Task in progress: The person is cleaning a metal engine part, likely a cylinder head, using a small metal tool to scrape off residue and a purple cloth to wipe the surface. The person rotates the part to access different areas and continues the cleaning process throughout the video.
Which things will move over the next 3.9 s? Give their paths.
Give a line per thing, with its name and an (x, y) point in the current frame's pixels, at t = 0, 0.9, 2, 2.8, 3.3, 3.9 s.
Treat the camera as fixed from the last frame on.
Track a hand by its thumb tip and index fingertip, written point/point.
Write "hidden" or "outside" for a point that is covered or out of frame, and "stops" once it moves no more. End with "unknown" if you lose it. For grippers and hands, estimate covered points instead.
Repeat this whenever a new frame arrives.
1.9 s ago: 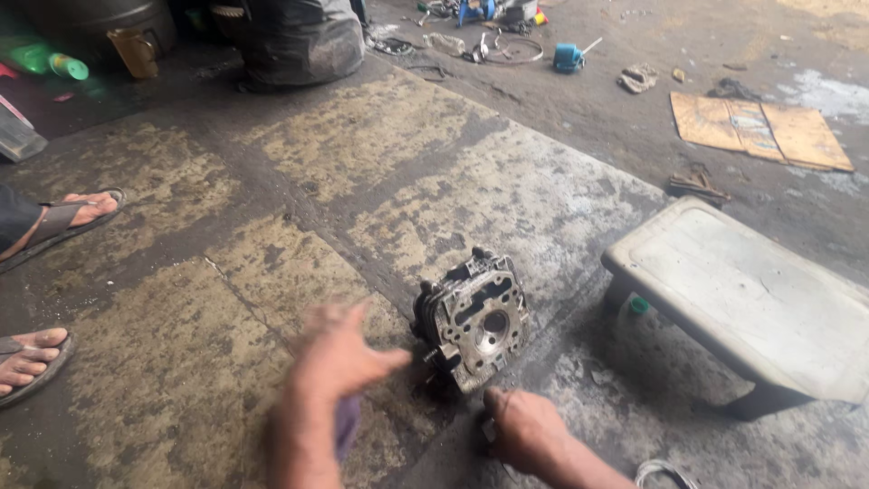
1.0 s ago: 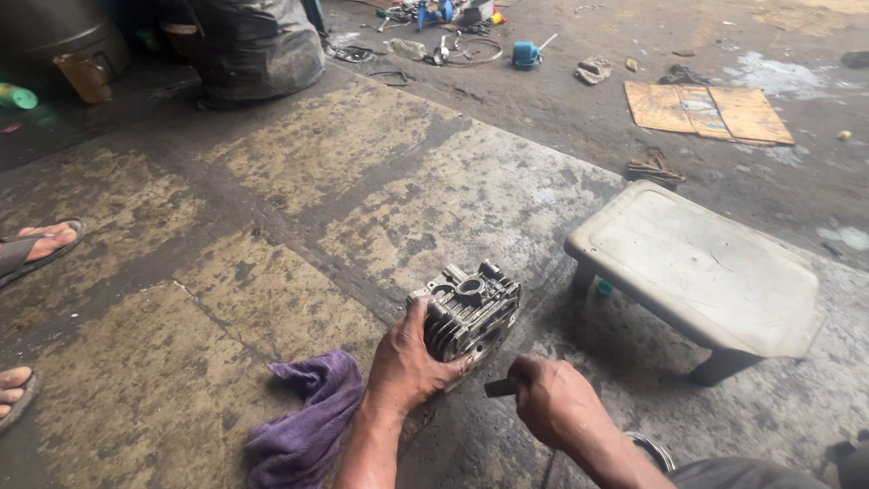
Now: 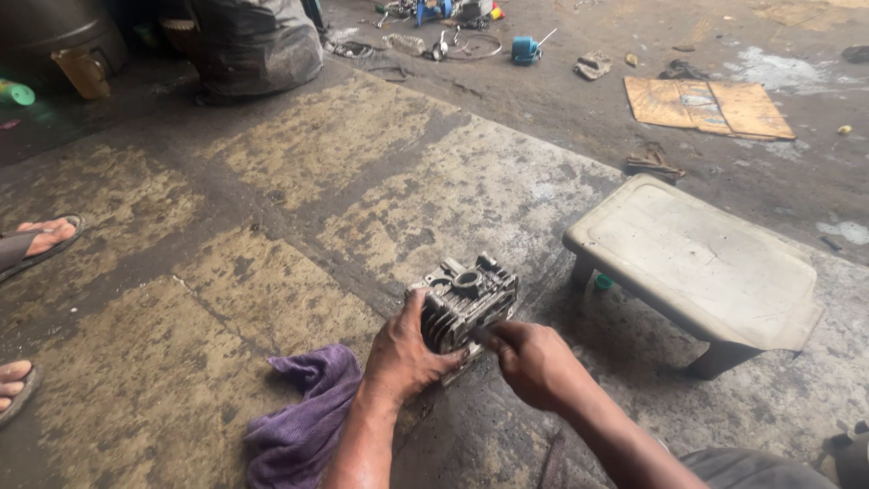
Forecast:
small flat metal scraper: (489, 336) (504, 343) (513, 333) (485, 332) stops
right hand: (505, 341)/(490, 331) (488, 342)/(498, 351) (531, 326)/(526, 324) (481, 336)/(485, 344) (486, 348)/(486, 365) (486, 339)/(488, 338)

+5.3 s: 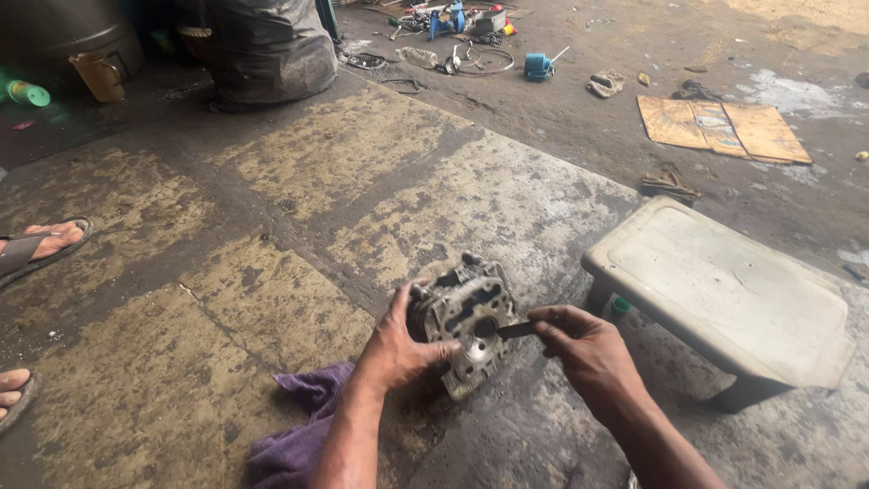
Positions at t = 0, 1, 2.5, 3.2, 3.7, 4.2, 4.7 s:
metal cylinder head: (464, 323) (470, 339) stops
small flat metal scraper: (519, 329) (515, 304) (512, 308) (516, 301) (476, 305) (506, 302) (504, 306)
left hand: (461, 346)/(418, 278) (459, 357)/(417, 289) (460, 360)/(419, 293) (458, 361)/(411, 296) (463, 313)/(462, 317) (435, 303)/(436, 285) (441, 298)/(446, 298)
right hand: (538, 329)/(526, 320) (492, 317)/(479, 307) (505, 327)/(485, 306) (492, 339)/(478, 307) (501, 308)/(493, 296) (521, 299)/(506, 295) (503, 323)/(480, 305)

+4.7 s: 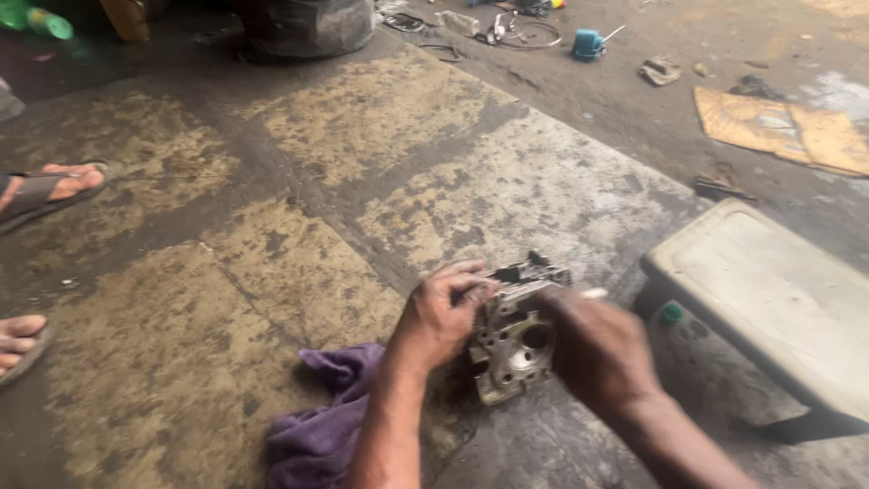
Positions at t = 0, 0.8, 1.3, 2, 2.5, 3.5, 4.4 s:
small flat metal scraper: (565, 297) (573, 294) (551, 301) (552, 301) (539, 304) (549, 290) (546, 294)
right hand: (560, 316)/(539, 294) (542, 325)/(536, 296) (537, 325)/(527, 297) (529, 322)/(520, 301) (525, 323)/(514, 307) (534, 326)/(524, 298) (538, 318)/(525, 294)

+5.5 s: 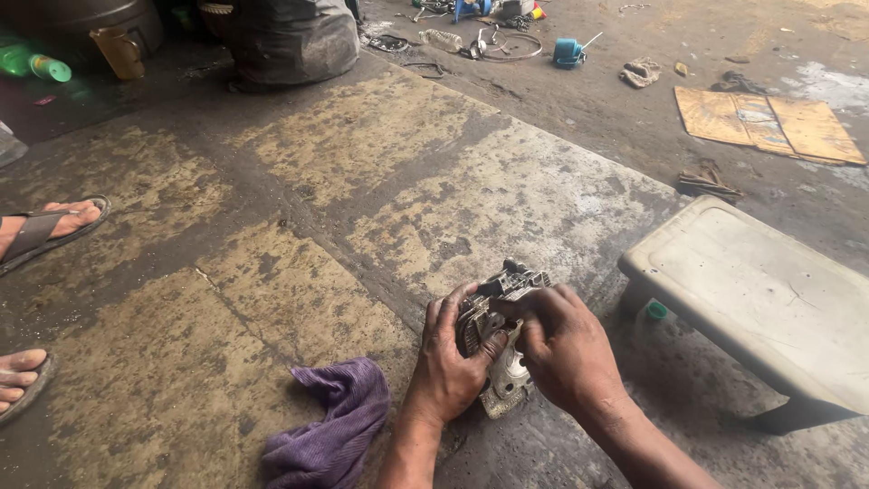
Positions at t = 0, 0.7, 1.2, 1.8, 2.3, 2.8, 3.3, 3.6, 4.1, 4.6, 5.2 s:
small flat metal scraper: (508, 310) (495, 317) (489, 311) (532, 294) (572, 308) (504, 325) (515, 326) (514, 325) (515, 324) (516, 323) (554, 313)
left hand: (506, 328)/(467, 282) (500, 321)/(470, 295) (493, 321)/(468, 289) (497, 331)/(471, 289) (468, 327)/(469, 287) (438, 309)/(473, 286) (458, 347)/(478, 289) (460, 349)/(475, 289) (471, 325)/(475, 287) stops
right hand: (526, 315)/(521, 304) (505, 324)/(523, 345) (498, 316)/(491, 338) (537, 303)/(531, 316) (537, 306)/(539, 321) (514, 331)/(507, 330) (526, 335)/(527, 337) (522, 325)/(521, 326) (526, 323)/(516, 339) (516, 331)/(506, 328) (536, 327)/(523, 319)

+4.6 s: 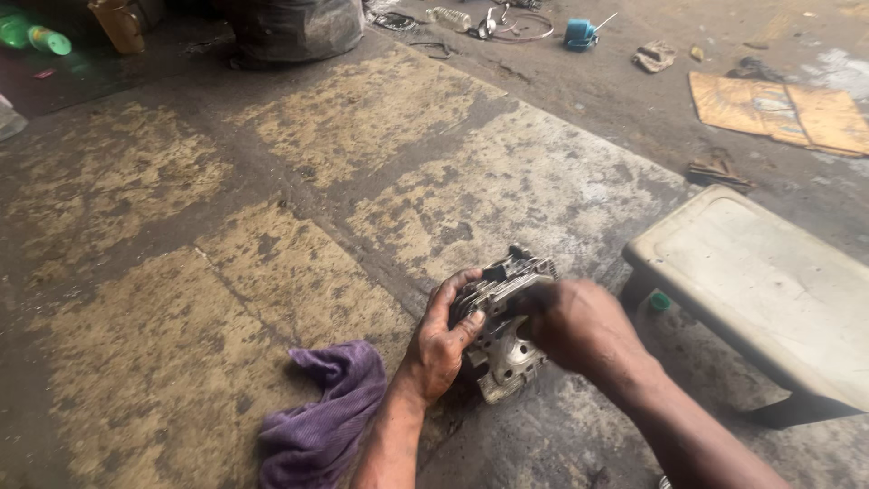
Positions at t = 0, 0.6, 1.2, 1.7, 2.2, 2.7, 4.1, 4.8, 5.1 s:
small flat metal scraper: (521, 306) (561, 296) (548, 300) (534, 299) (531, 304) (518, 303) hidden hidden hidden
right hand: (521, 313)/(511, 310) (542, 310)/(529, 302) (529, 297)/(524, 301) (544, 305)/(512, 302) (537, 306)/(532, 308) (524, 306)/(524, 325) (519, 314)/(525, 314) (517, 311)/(530, 330) (504, 319)/(509, 344)

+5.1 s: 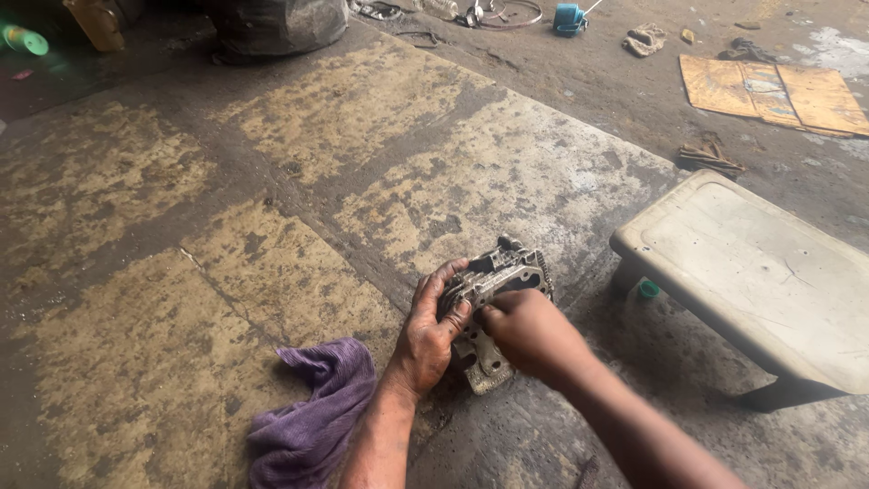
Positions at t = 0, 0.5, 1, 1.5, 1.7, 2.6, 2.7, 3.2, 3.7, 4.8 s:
metal cylinder head: (492, 310) (493, 305) (486, 313) (484, 313) (489, 316) (514, 303) (514, 303) (514, 303) (508, 316) (506, 288)
small flat metal scraper: hidden hidden (496, 302) (484, 311) (499, 301) (511, 454) (512, 472) (512, 472) (512, 472) hidden
purple cloth: (315, 413) (315, 413) (315, 413) (315, 413) (315, 413) (315, 413) (328, 395) (499, 384) (671, 336) (529, 389)
left hand: (461, 296)/(463, 259) (446, 294)/(459, 261) (445, 292)/(457, 261) (447, 292)/(459, 264) (449, 291)/(461, 262) (411, 323)/(377, 294) (370, 368)/(345, 335) (449, 322)/(447, 298) (449, 314)/(450, 266) (470, 288)/(478, 268)
right hand: (483, 313)/(489, 338) (480, 310)/(484, 331) (504, 295)/(496, 303) (500, 302)/(494, 310) (501, 302)/(497, 302) (528, 412)/(505, 388) (533, 407)/(515, 378) (540, 362)/(509, 344) (679, 314)/(673, 279) (477, 336)/(479, 327)

